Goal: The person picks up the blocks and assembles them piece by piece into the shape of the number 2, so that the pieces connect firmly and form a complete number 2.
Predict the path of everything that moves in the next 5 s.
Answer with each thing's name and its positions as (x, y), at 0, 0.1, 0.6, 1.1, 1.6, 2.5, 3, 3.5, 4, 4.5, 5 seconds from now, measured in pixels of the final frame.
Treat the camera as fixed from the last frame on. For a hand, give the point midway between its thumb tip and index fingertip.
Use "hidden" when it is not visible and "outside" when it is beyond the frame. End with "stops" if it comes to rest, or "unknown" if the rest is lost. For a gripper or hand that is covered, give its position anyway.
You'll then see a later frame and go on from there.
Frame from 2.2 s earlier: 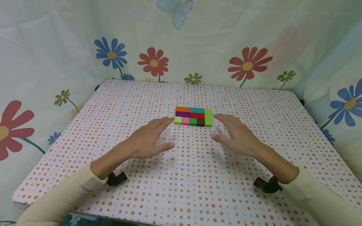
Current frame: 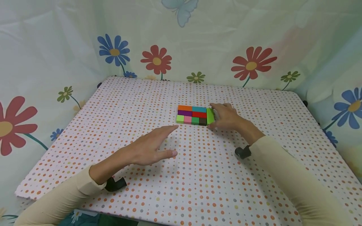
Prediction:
long lime green block: (210, 116) (210, 116) (211, 117) (212, 120) (210, 124) (208, 133) (206, 135) (207, 136) stops
right hand: (217, 115) (217, 116) (218, 117) (220, 121) (218, 126) (216, 138) (216, 142) (217, 132) (218, 136) stops

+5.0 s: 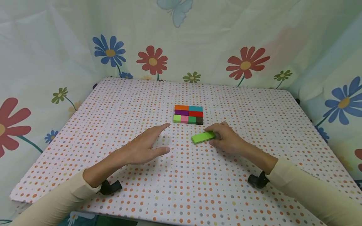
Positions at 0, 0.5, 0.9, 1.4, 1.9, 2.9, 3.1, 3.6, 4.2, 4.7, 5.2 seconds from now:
long lime green block: (204, 137) (202, 141) (200, 144) (195, 150) (192, 154) (190, 158) stops
right hand: (215, 137) (211, 141) (209, 145) (205, 152) (202, 156) (198, 155) (199, 151) (201, 138) (204, 126) (205, 119) (204, 115)

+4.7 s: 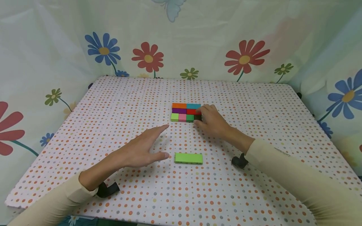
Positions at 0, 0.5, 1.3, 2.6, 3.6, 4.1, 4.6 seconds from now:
right hand: (204, 117) (202, 113) (202, 108) (201, 104) (200, 105) (200, 104) (202, 102)

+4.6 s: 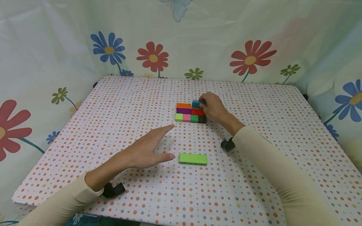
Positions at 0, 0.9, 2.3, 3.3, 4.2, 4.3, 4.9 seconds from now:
teal blue block: (199, 105) (202, 109) (206, 125) (210, 140) (215, 151) (215, 151) (215, 157)
right hand: (207, 103) (211, 107) (216, 122) (219, 136) (224, 148) (224, 149) (223, 154)

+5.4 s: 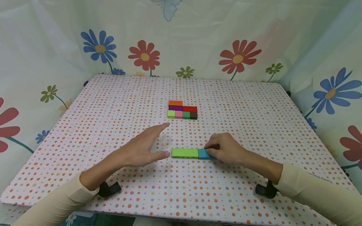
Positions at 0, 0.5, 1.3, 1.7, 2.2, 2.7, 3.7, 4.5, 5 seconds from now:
right hand: (214, 151) (214, 150) (205, 133) (202, 128) (202, 118) (201, 111) (199, 107) stops

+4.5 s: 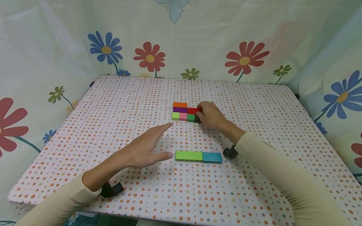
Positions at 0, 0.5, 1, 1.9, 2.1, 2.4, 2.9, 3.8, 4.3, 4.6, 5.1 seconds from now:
red block: (195, 111) (195, 112) (194, 112) (195, 111) (195, 113) (195, 115) (194, 120) (190, 130) (188, 134) (187, 135) (187, 139)
right hand: (204, 111) (203, 112) (203, 112) (205, 109) (205, 110) (204, 112) (203, 117) (198, 126) (197, 129) (196, 131) (195, 134)

